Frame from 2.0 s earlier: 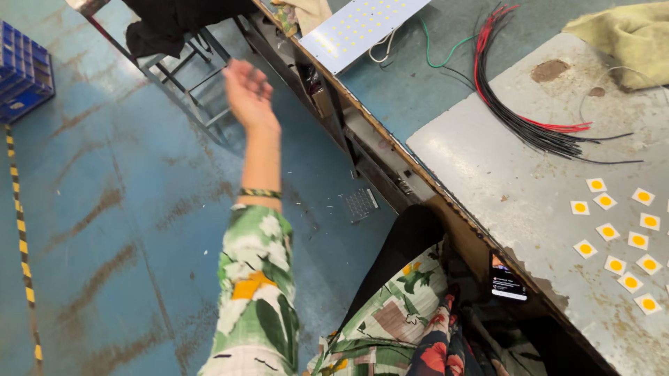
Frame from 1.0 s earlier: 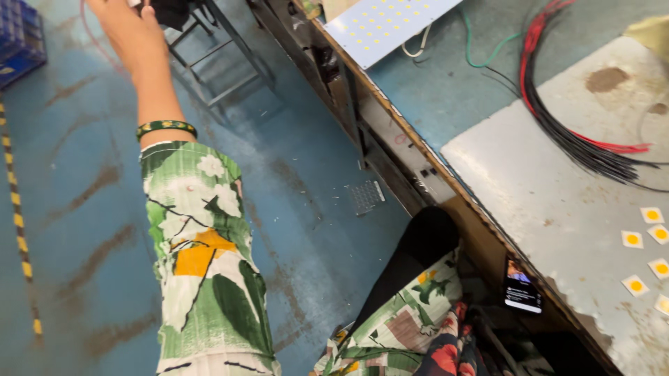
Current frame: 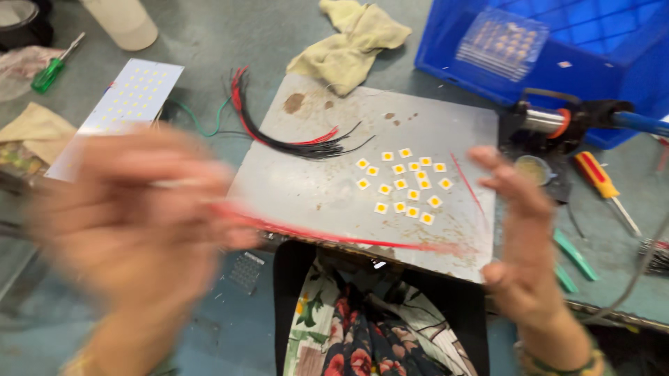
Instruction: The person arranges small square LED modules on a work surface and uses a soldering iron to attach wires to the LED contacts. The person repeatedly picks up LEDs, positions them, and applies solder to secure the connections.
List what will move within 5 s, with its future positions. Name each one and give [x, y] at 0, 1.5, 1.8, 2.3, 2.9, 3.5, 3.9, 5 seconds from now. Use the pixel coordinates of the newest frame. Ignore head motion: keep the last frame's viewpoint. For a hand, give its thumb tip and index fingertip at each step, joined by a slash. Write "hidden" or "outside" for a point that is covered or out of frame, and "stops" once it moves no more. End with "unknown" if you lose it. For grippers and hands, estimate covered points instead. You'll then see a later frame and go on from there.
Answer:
red wire with square LED module: [329, 238] [510, 222] [529, 244] [529, 244] [529, 244] [529, 244] [487, 227] [549, 183]
single black wire: hidden hidden hidden hidden [319, 173] [364, 182] [357, 182] [359, 194]
left hand: [169, 194]/[155, 168] [376, 153]/[371, 147] [374, 143]/[368, 135] [369, 131]/[366, 129] [377, 190]/[378, 184] [438, 252]/[451, 244] [419, 201]/[418, 195] [421, 208]/[422, 199]

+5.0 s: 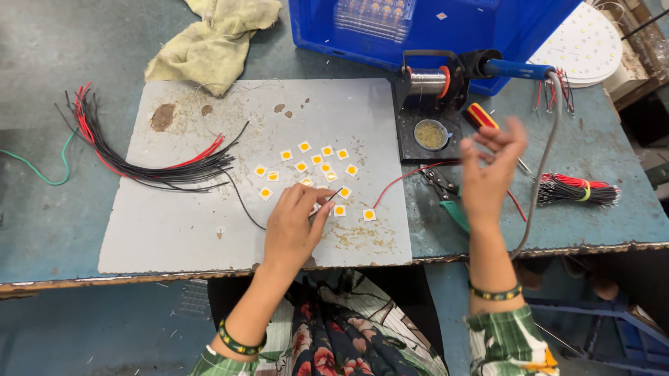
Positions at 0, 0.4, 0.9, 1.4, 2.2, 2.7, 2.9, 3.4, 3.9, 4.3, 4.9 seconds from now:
single black wire: [249, 214] [243, 212] [259, 204] [273, 214] stops
blue soldering iron: [507, 68] [507, 70] [530, 76] [514, 118] [442, 140] [455, 136] [454, 136] [456, 138] [455, 137] [456, 138] [469, 136]
thin silver solder wire strand: [259, 81] [259, 81] [259, 81] [259, 81] [259, 81] [278, 90] [285, 93] [303, 102] [300, 100] [301, 98] [284, 92]
left hand: [331, 203]/[329, 193] [327, 213]/[322, 202] [332, 208]/[328, 201] [271, 140]/[269, 127] [203, 111]/[205, 111] [297, 120]/[298, 110] [331, 133]/[331, 127] [325, 133]/[329, 128] [326, 131]/[330, 127] [331, 129]/[333, 124] [323, 140]/[321, 128]
right hand: [465, 140]/[504, 118] [497, 56]/[519, 48] [522, 66]/[529, 70] [509, 116]/[520, 108] [444, 147]/[447, 135] [476, 138]/[464, 131] [479, 138]/[463, 133] [486, 136]/[464, 136] [485, 135]/[464, 136] [485, 136]/[463, 137] [502, 137]/[479, 140]

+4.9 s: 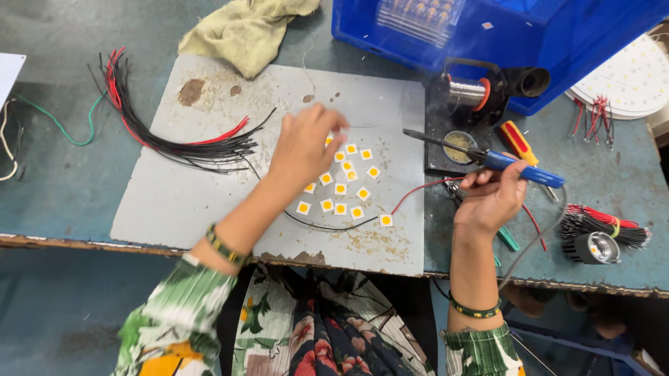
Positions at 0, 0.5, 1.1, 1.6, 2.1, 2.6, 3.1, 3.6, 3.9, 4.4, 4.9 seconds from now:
single black wire: [291, 215] [277, 205] [273, 203] [276, 224] [267, 230] [271, 227] stops
blue soldering iron: [494, 160] [529, 189] [555, 219] [548, 226] [508, 234] [483, 237] [471, 239] [467, 240] stops
thin silver solder wire strand: [313, 89] [320, 125] stops
left hand: [344, 142]/[344, 130] [353, 223]/[357, 214] [349, 209]/[352, 201] [364, 233]/[358, 226] [362, 245]/[360, 235] [371, 243]/[365, 242] [372, 240]/[365, 240] [373, 240]/[366, 240] stops
right hand: [529, 165]/[504, 165] [577, 201]/[542, 187] [610, 235]/[575, 217] [595, 237]/[564, 221] [537, 244]/[523, 228] [496, 249]/[493, 228] [473, 249]/[477, 225] [466, 248]/[473, 225] [463, 248]/[471, 226] [466, 249]/[473, 226] [459, 251]/[466, 227]

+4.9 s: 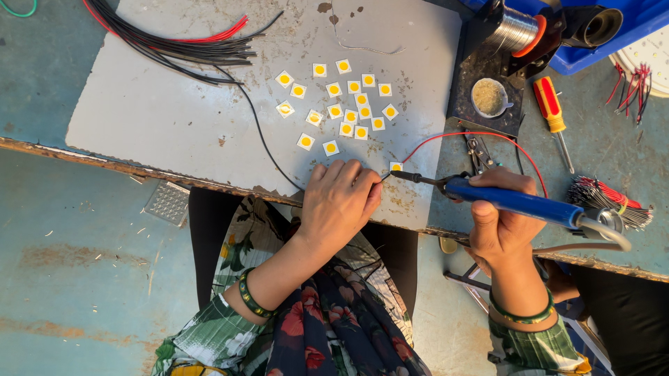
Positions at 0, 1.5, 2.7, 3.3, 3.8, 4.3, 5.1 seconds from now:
red wire with square LED module: [475, 133] [475, 133] [475, 133] [475, 133] outside outside outside
single black wire: [270, 155] [267, 156] [254, 144] [246, 146] hidden hidden outside
blue soldering iron: [484, 194] [528, 189] [624, 44] [621, 26] stops
left hand: [378, 187]/[372, 183] [376, 191]/[374, 184] [370, 190]/[370, 183] [366, 181]/[358, 175] unknown
right hand: [475, 204]/[483, 180] [538, 202]/[537, 176] [613, 32]/[647, 14] [484, 162]/[505, 141] [473, 153]/[488, 149] [467, 139]/[482, 133] [448, 168]/[457, 152]

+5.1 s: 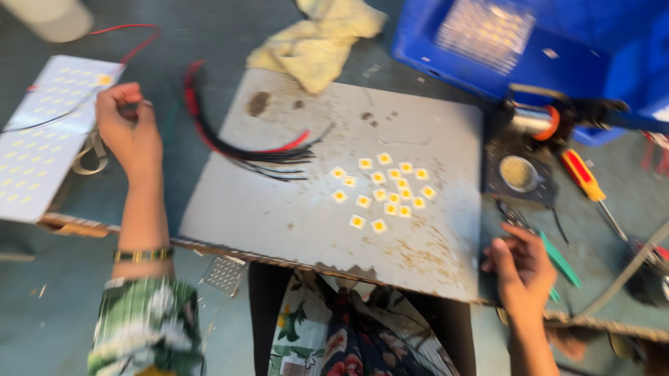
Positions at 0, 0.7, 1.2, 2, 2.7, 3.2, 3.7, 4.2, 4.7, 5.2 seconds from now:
blue soldering iron: [632, 121] [632, 121] [632, 121] [632, 121] [632, 121] [631, 132] outside [553, 169] [520, 174] [515, 175]
thin silver solder wire strand: [383, 134] [383, 134] [383, 134] hidden hidden hidden hidden hidden [369, 144] [369, 142]
left hand: [143, 95]/[132, 77] [373, 215]/[372, 200] [378, 205]/[378, 193] [410, 134]/[407, 131] [334, 216]/[334, 207] [338, 221]/[343, 208] [347, 221]/[347, 213] [405, 198]/[406, 193] [400, 187]/[414, 180] [398, 185]/[412, 180]
right hand: [499, 244]/[506, 228] [487, 249]/[489, 237] [485, 252]/[483, 257] [465, 255]/[470, 265] [481, 247]/[478, 253] [634, 112]/outside outside [575, 162]/[553, 160] [524, 170]/[516, 165] [518, 171]/[509, 168]

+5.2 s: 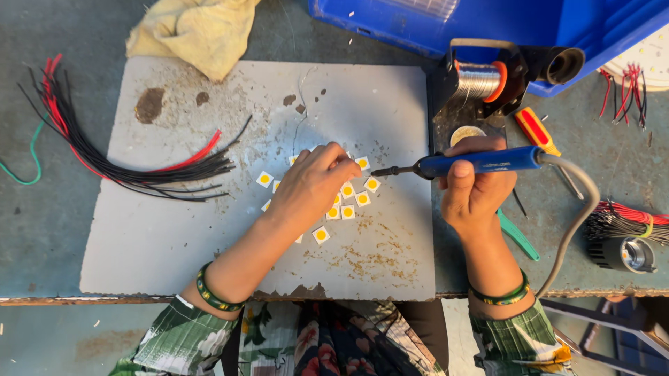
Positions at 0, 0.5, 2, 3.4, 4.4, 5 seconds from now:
blue soldering iron: [460, 164] [461, 164] [468, 175] [468, 183] stops
thin silver solder wire strand: [296, 136] [298, 137] [303, 133] [311, 133] [304, 134] [310, 136]
left hand: [339, 180]/[353, 174] [343, 179]/[356, 174] [355, 184]/[358, 182] [366, 187]/[362, 183] [357, 184]/[362, 182] [354, 189]/[363, 185]
right hand: [462, 162]/[455, 152] [470, 165]/[467, 154] [490, 183]/[489, 157] [485, 193]/[485, 165] [502, 191]/[504, 167] [492, 195]/[495, 173]

